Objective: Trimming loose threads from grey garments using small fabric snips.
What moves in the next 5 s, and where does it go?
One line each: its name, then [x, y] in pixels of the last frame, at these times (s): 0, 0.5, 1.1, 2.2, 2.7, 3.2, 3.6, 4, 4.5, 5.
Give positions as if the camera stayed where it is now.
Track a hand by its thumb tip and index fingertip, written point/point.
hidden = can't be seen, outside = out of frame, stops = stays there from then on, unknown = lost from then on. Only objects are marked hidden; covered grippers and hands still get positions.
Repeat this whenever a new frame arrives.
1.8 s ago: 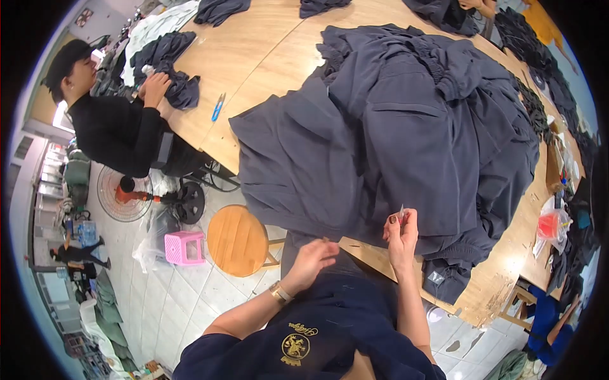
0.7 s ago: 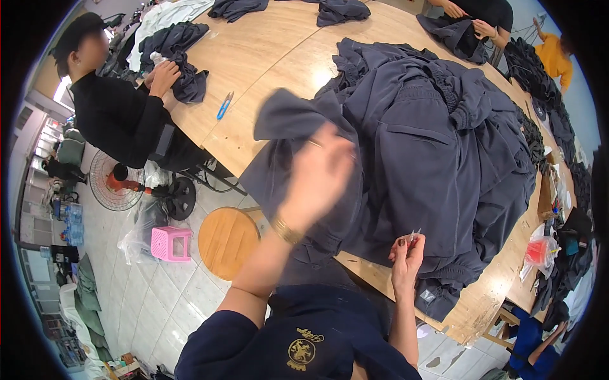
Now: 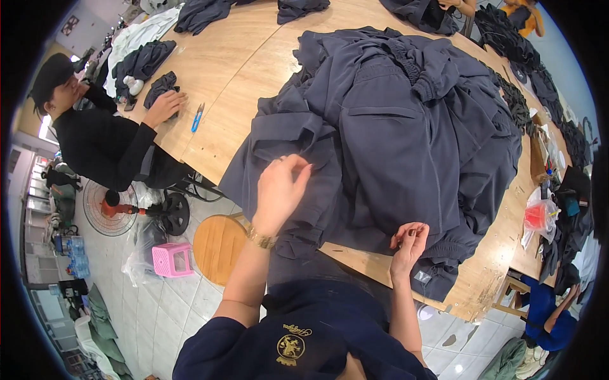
red-handled thread snips: [411, 234] [363, 192] [368, 196] [340, 168] [369, 194] [472, 242] [447, 241] [440, 246] [435, 233] [439, 225]
grey shorts: [297, 171] [295, 169] [300, 175] [305, 169] [317, 176] [309, 183] [270, 188] [241, 28] stops
grey shorts with silver logo: [394, 152] [394, 152] [394, 152] [394, 152] [394, 152] [394, 152] [394, 152] [394, 152] [404, 160] [341, 212]
left hand: [309, 170]/[303, 163] [328, 209]/[309, 172] [268, 182]/[257, 173] [280, 179]/[284, 182] [286, 183]/[283, 182] [296, 195]/[281, 186] [222, 120]/[232, 108] [242, 21]/[235, 19] [360, 141]/[347, 149] [290, 196]/[282, 194]
right hand: [415, 227]/[411, 231] [352, 196]/[364, 194] [357, 195]/[366, 192] [339, 176]/[353, 175] [369, 198]/[372, 194] [464, 229]/[465, 242] [443, 228]/[444, 241] [434, 230]/[436, 242] [423, 220]/[431, 231] [426, 214]/[435, 225]

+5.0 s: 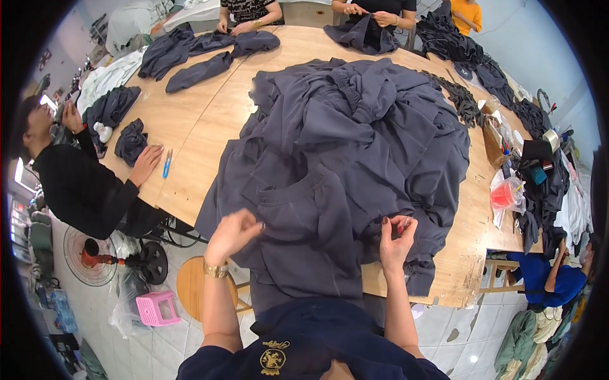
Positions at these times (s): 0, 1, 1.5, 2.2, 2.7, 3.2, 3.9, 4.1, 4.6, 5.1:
red-handled thread snips: [402, 225] [380, 228] [387, 228] [354, 252] [351, 250] [365, 240] [343, 233] [346, 232] [364, 230] [339, 242]
grey shorts with silver logo: [309, 233] [309, 238] [283, 203] [280, 211] [281, 208] [281, 208] [281, 209] [280, 210] stops
left hand: [260, 226]/[253, 226] [338, 251]/[337, 230] [300, 229]/[284, 218] [304, 226]/[316, 230] [310, 228]/[320, 235] [307, 219]/[320, 230] [310, 223]/[327, 228] [310, 223]/[324, 232] [309, 248]/[305, 243] [286, 228]/[312, 225]
right hand: [388, 218]/[399, 227] [355, 230]/[376, 221] [360, 242]/[374, 223] [332, 260]/[352, 246] [331, 247]/[346, 245] [350, 245]/[362, 239] [339, 238]/[352, 236] [340, 237]/[353, 234] [342, 230]/[357, 231] [327, 240]/[332, 230]

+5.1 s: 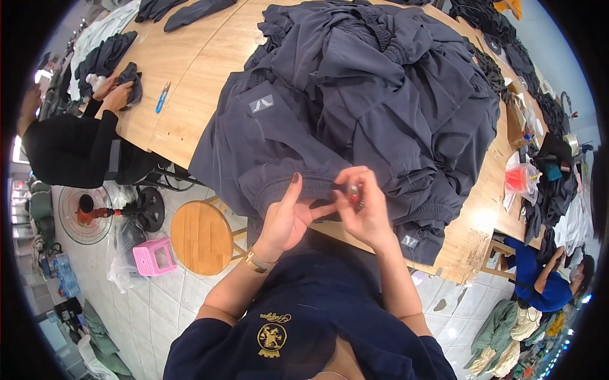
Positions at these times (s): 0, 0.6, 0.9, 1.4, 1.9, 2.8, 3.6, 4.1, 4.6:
red-handled thread snips: [354, 197] [368, 201] [353, 198] [348, 195] [357, 217] [346, 191] [348, 190] [341, 188] [341, 188]
left hand: [294, 174]/[325, 173] [309, 181]/[323, 183] [311, 183]/[323, 188] [316, 184]/[324, 181] [307, 176]/[323, 177] [312, 188]/[320, 187] [316, 190]/[324, 188] [321, 193]/[323, 179] [324, 193]/[328, 181]
right hand: [340, 192]/[348, 182] [340, 200]/[356, 193] [334, 201]/[346, 195] [335, 193]/[346, 186] [336, 212]/[356, 208] [344, 198]/[356, 191] [346, 199]/[357, 191] [342, 196]/[353, 189] [343, 194]/[355, 189]

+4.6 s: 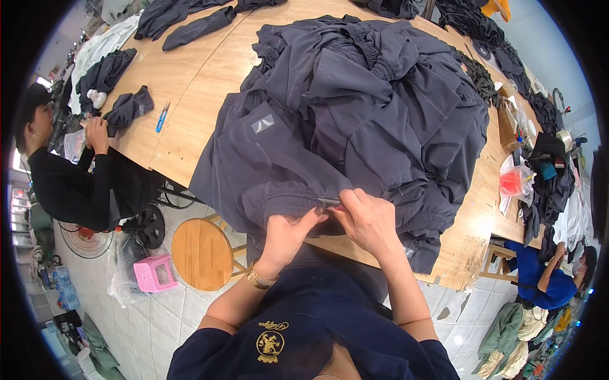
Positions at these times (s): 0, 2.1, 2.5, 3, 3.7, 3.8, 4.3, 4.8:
red-handled thread snips: [333, 203] [324, 197] [331, 190] [328, 198] [322, 196] [323, 197] [335, 180] [323, 184]
left hand: [317, 209]/[321, 198] [314, 210]/[318, 202] [284, 191]/[306, 185] [289, 193]/[298, 188] [292, 197]/[299, 193] [292, 197]/[299, 193] [303, 222]/[313, 215] [268, 178]/[286, 173]
right hand: [335, 209]/[347, 203] [315, 200]/[314, 191] [318, 202]/[327, 192] [324, 206]/[340, 198] [323, 207]/[338, 199] [323, 207]/[338, 199] [319, 193]/[339, 190] [309, 198]/[322, 191]

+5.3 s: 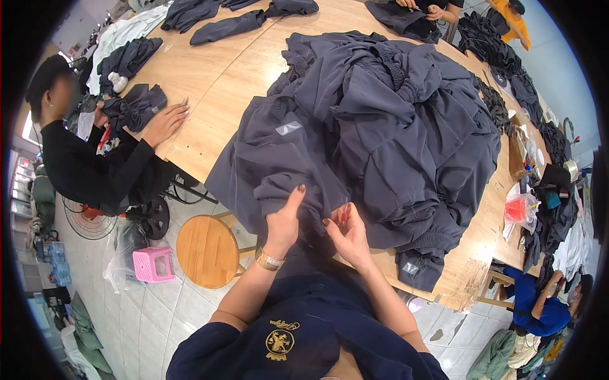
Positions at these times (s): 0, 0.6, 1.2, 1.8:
red-handled thread snips: [344, 215] [353, 199] [349, 219] [336, 213]
left hand: [298, 195]/[296, 179] [318, 202]/[319, 192] [320, 210]/[320, 200] [317, 214]/[312, 189]
right hand: [326, 222]/[339, 221] [333, 205]/[346, 201] [332, 227]/[343, 220] [333, 223]/[348, 219]

